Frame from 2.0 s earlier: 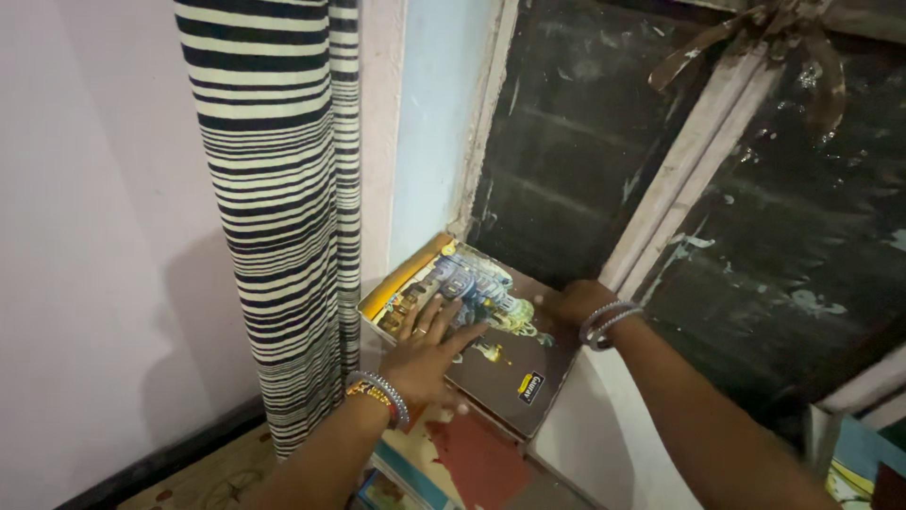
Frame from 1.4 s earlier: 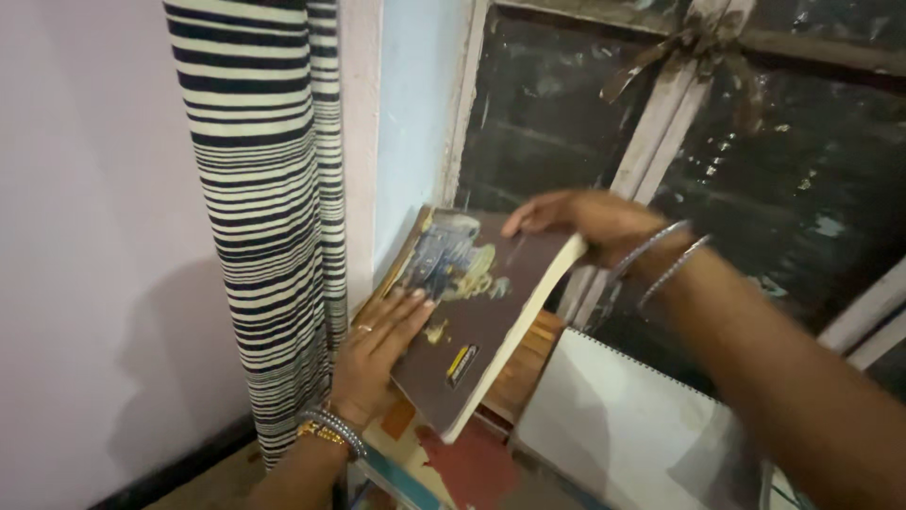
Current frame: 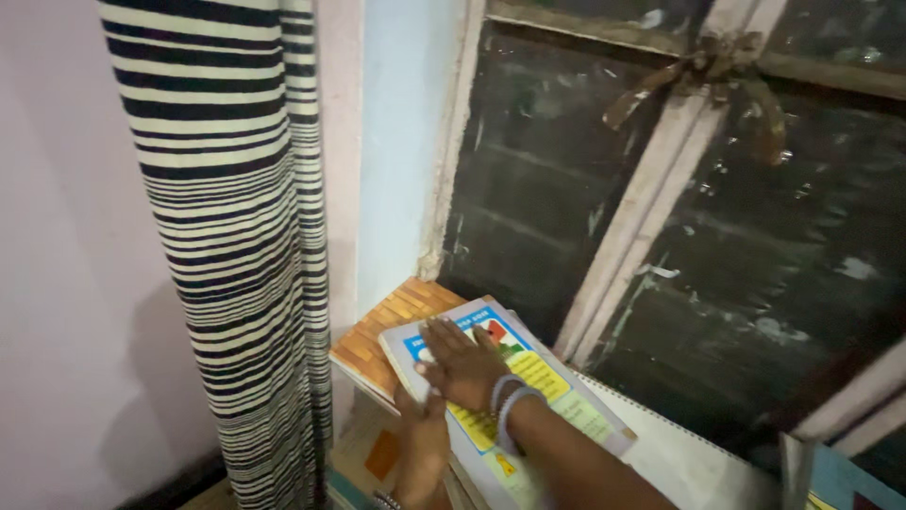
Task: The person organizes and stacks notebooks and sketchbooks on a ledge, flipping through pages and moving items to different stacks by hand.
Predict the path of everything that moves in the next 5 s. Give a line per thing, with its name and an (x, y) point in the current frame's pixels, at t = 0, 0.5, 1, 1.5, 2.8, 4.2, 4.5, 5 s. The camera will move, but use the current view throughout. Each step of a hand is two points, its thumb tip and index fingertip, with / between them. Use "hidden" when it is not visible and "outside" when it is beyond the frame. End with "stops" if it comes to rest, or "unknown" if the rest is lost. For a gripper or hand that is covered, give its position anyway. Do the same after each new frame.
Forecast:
brown notebook with picture on cover: hidden hidden hidden outside outside (535, 446) (515, 448) (536, 430)
lavender notebook with blue and yellow panel: (512, 397) (499, 398) (506, 417) (500, 433) (578, 486) outside (831, 489) (831, 489)
left hand: (436, 388)/(407, 372) (422, 386)/(391, 367) (417, 385)/(404, 366) (417, 391)/(406, 371) (480, 411)/(418, 390) outside (518, 438)/(480, 383) (495, 446)/(442, 366)
right hand: (435, 361)/(446, 323) (417, 357)/(414, 329) (431, 377)/(425, 342) (521, 447)/(527, 398) (624, 458)/(601, 441) outside (607, 481)/(605, 424) (464, 363)/(471, 327)

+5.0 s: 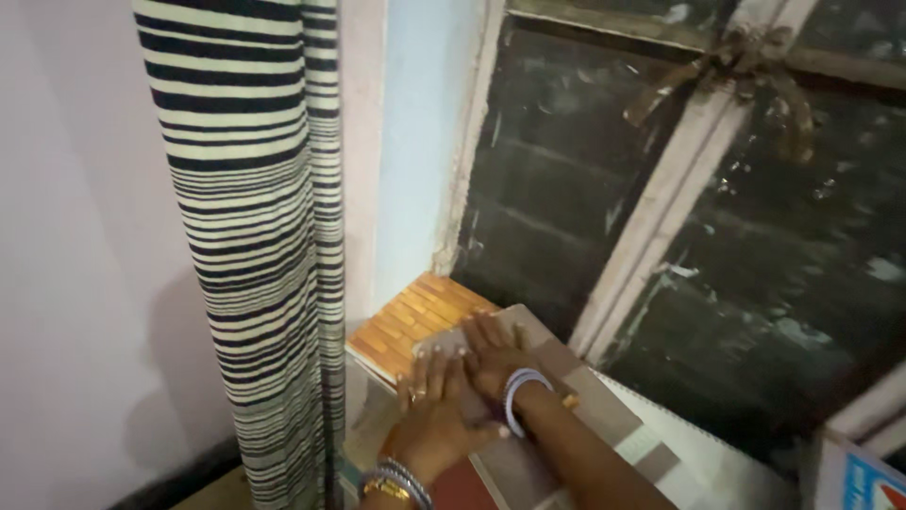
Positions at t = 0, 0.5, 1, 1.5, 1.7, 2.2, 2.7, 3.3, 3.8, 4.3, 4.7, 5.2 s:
brown notebook with picture on cover: (545, 418) (538, 409) (544, 435) (544, 450) (535, 452) (530, 459) (548, 473) outside outside stops
orange brick-pattern notebook: (413, 319) (413, 319) (413, 319) (413, 319) (413, 319) (413, 319) (413, 319) (413, 319) (413, 319) (454, 362) (449, 348) (500, 365)
left hand: (504, 433)/(454, 353) (497, 427)/(426, 336) (442, 332)/(435, 317) (481, 377)/(473, 350) (486, 373)/(473, 340) (484, 376)/(485, 341) (495, 376)/(475, 338) outside/(821, 481) (513, 369)/(507, 347) (447, 413)/(428, 407) (463, 390)/(446, 378) (478, 408)/(473, 400)
right hand: (476, 352)/(485, 318) (442, 352)/(443, 317) (424, 417)/(426, 367) (526, 451)/(520, 397) (554, 416)/(562, 374) (591, 487)/(597, 442) (636, 458)/(648, 444) outside (796, 419)/(771, 387) (536, 361)/(538, 346) (543, 358)/(544, 332) (666, 333)/(656, 322)

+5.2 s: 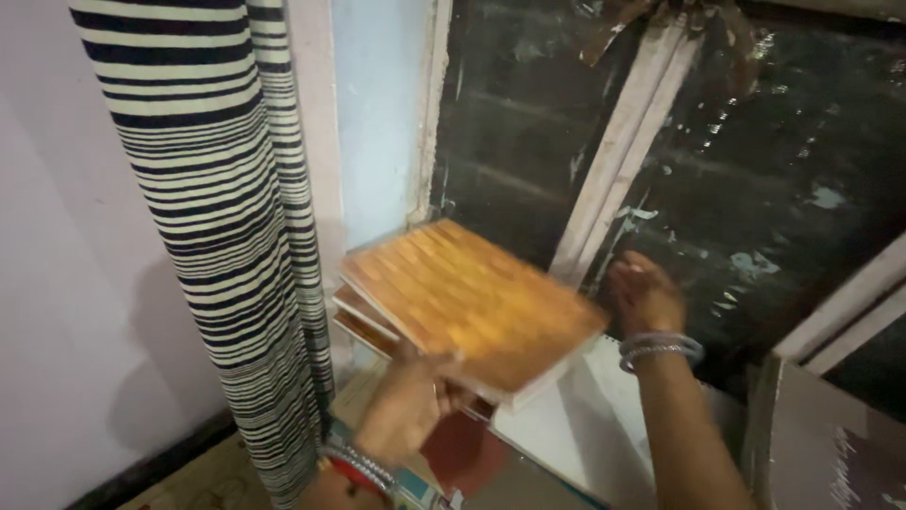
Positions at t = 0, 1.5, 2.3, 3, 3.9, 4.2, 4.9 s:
orange brick-pattern notebook: (471, 307) (476, 331) (484, 361) (489, 349) (474, 346) (464, 346) (466, 330)
left hand: (451, 347)/(446, 342) (451, 390)/(447, 360) (435, 367)/(441, 364) (430, 359)/(464, 331) (464, 409)/(443, 379) (461, 405)/(449, 369) (455, 394)/(433, 358)
right hand: (629, 269)/(621, 260) (405, 367)/(389, 331) (450, 467)/(436, 433) (717, 420)/(709, 422) (520, 391)/(520, 358) (465, 325)/(464, 299) (389, 303)/(378, 281)

